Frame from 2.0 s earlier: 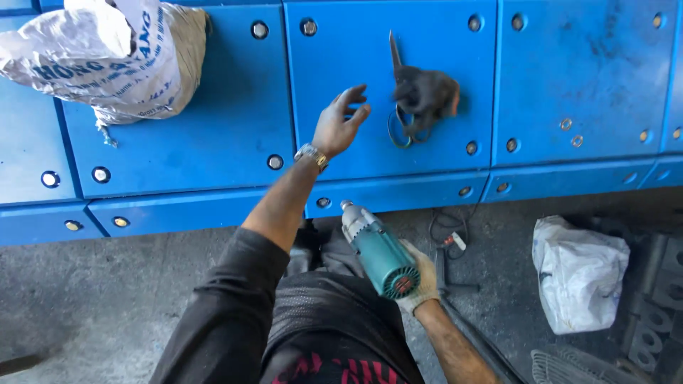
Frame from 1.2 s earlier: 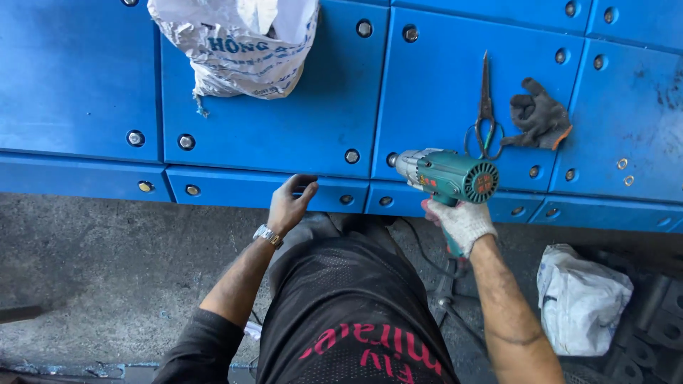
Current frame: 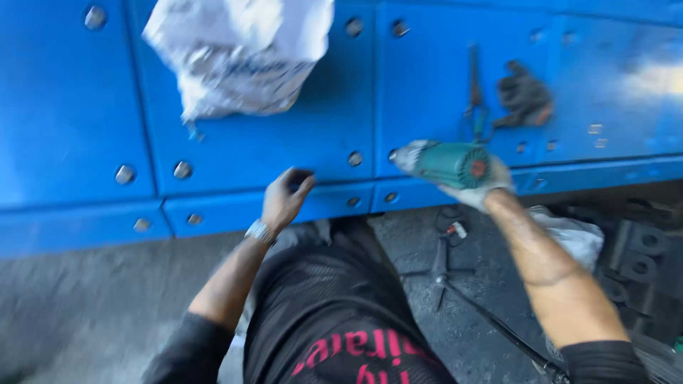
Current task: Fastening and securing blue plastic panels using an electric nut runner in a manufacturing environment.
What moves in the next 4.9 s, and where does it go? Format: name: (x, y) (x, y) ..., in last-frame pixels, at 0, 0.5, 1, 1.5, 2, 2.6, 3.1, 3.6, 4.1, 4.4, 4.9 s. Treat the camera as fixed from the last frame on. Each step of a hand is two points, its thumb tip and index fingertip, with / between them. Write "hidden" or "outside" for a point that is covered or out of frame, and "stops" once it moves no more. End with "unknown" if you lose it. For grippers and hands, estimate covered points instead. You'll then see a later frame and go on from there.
green electric nut runner: (443, 163) (437, 163) (453, 152) (423, 152) (418, 156) (422, 158) (423, 155) (421, 150) (433, 5) (413, 9) (411, 9)
left hand: (315, 177)/(312, 172) (312, 178)/(308, 173) (307, 185)/(305, 180) (304, 180)/(303, 176) (299, 184)/(298, 180) (301, 181)/(299, 177) (298, 185)/(296, 181) (292, 188)/(286, 181) (304, 203)/(285, 174) stops
right hand: (471, 156)/(450, 150) (437, 184)/(454, 171) (453, 181)/(467, 159) (422, 170)/(431, 157) (430, 171)/(441, 158) (436, 170)/(437, 149) (440, 156)/(438, 144) (443, 167)/(430, 133) (429, 59)/(433, 47) (428, 52)/(432, 46) (422, 44)/(430, 36)

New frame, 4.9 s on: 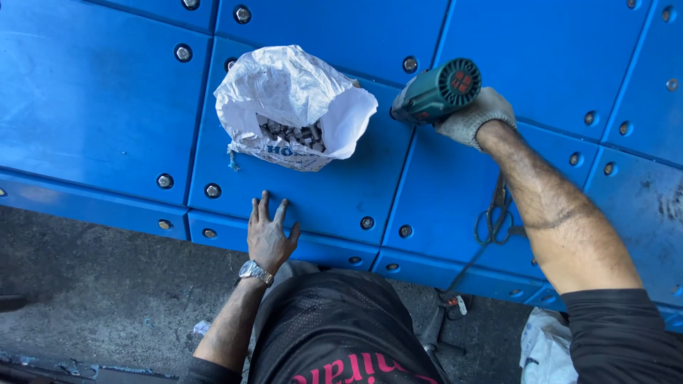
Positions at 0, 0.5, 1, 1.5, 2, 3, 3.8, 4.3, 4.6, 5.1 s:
green electric nut runner: (438, 92) (435, 90) (431, 93) (475, 97) (480, 111) (486, 108) (484, 109) (502, 62) (514, 57) (497, 54)
right hand: (440, 124)/(449, 118) (441, 123)/(452, 122) (440, 129)/(452, 115) (478, 139)/(487, 135) (481, 150)/(489, 142) (478, 147)/(487, 125) (481, 148)/(489, 125) (487, 112)/(493, 103) (496, 102)/(502, 96) (486, 96)/(498, 81)

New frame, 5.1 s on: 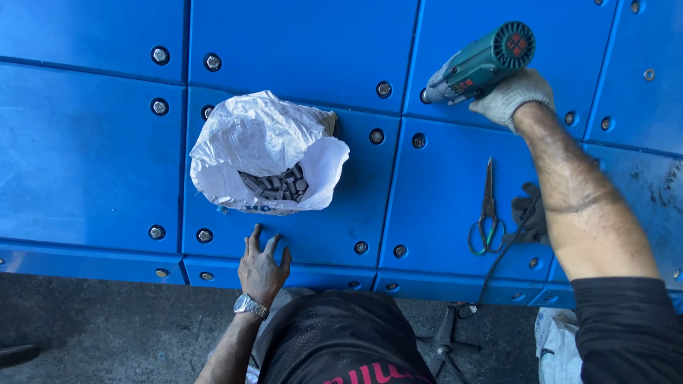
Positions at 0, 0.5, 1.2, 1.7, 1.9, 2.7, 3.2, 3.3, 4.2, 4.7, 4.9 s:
green electric nut runner: (481, 65) (482, 68) (477, 71) (485, 60) (464, 62) (426, 65) (428, 65) (426, 62) (436, 74) (520, 154) (553, 252)
white printed sack of bolts: (267, 154) (267, 154) (267, 154) (267, 154) (267, 154) (267, 154) (267, 154) (267, 154) (267, 154) (246, 203) (263, 202)
left hand: (287, 252)/(276, 235) (287, 252)/(277, 234) (287, 252)/(275, 236) (290, 257)/(279, 238) (291, 255)/(278, 238) (287, 259)/(278, 243) (287, 258)/(277, 242) (285, 257)/(275, 242) (246, 230)/(239, 223) (245, 202)/(224, 182) (243, 175)/(228, 149)
right hand: (474, 109)/(485, 91) (472, 111)/(487, 100) (474, 112)/(486, 94) (480, 114)/(485, 99) (457, 116)/(462, 103) (442, 101)/(452, 80) (426, 106)/(432, 88) (427, 106)/(435, 89) (436, 116)/(447, 90) (488, 177)/(493, 154) (519, 276)/(526, 257)

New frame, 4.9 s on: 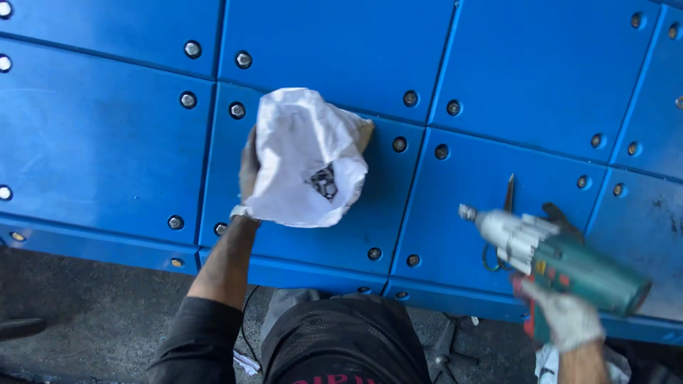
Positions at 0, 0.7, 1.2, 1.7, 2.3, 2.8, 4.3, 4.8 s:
green electric nut runner: (560, 261) (492, 274) (439, 154) (425, 111) (431, 112) (431, 114) (382, 88) (382, 81)
white printed sack of bolts: (306, 159) (514, 231) stops
left hand: (272, 151)/(259, 126) (386, 188)/(387, 179) (284, 263)/(278, 215) (282, 265)/(288, 221) stops
right hand: (525, 281)/(533, 265) (471, 303)/(477, 280) (413, 192)/(421, 191) (407, 147)/(415, 145) (409, 148)/(421, 147) (418, 151)/(429, 145) (375, 129)/(389, 120) (375, 127)/(387, 113)

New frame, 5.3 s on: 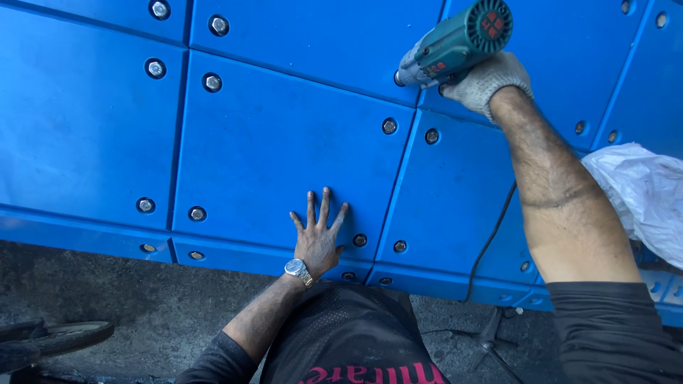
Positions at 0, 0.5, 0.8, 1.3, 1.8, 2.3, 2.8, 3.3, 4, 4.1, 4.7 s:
green electric nut runner: (455, 45) (451, 49) (450, 46) (459, 74) (433, 107) (432, 113) (431, 108) (426, 106) (487, 117) (486, 122) (485, 138)
right hand: (446, 90)/(458, 78) (449, 85)/(444, 61) (445, 90)/(449, 71) (452, 129)/(459, 112) (434, 149)/(445, 146) (432, 147)/(436, 123) (428, 142)/(429, 116) (436, 143)/(445, 125) (475, 165)/(484, 160) (475, 164)/(484, 162) (512, 151)/(514, 135)

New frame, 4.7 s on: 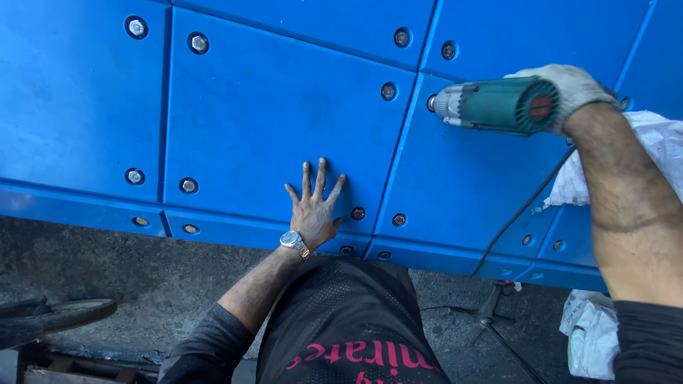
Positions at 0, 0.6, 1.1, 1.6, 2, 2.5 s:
green electric nut runner: (497, 106) (501, 90) (493, 90) (496, 91) (502, 86) (469, 233)
right hand: (525, 119)/(529, 101) (490, 124)/(503, 89) (488, 127)/(505, 95) (491, 128)/(505, 100) (498, 134)/(504, 104) (454, 255)/(464, 237)

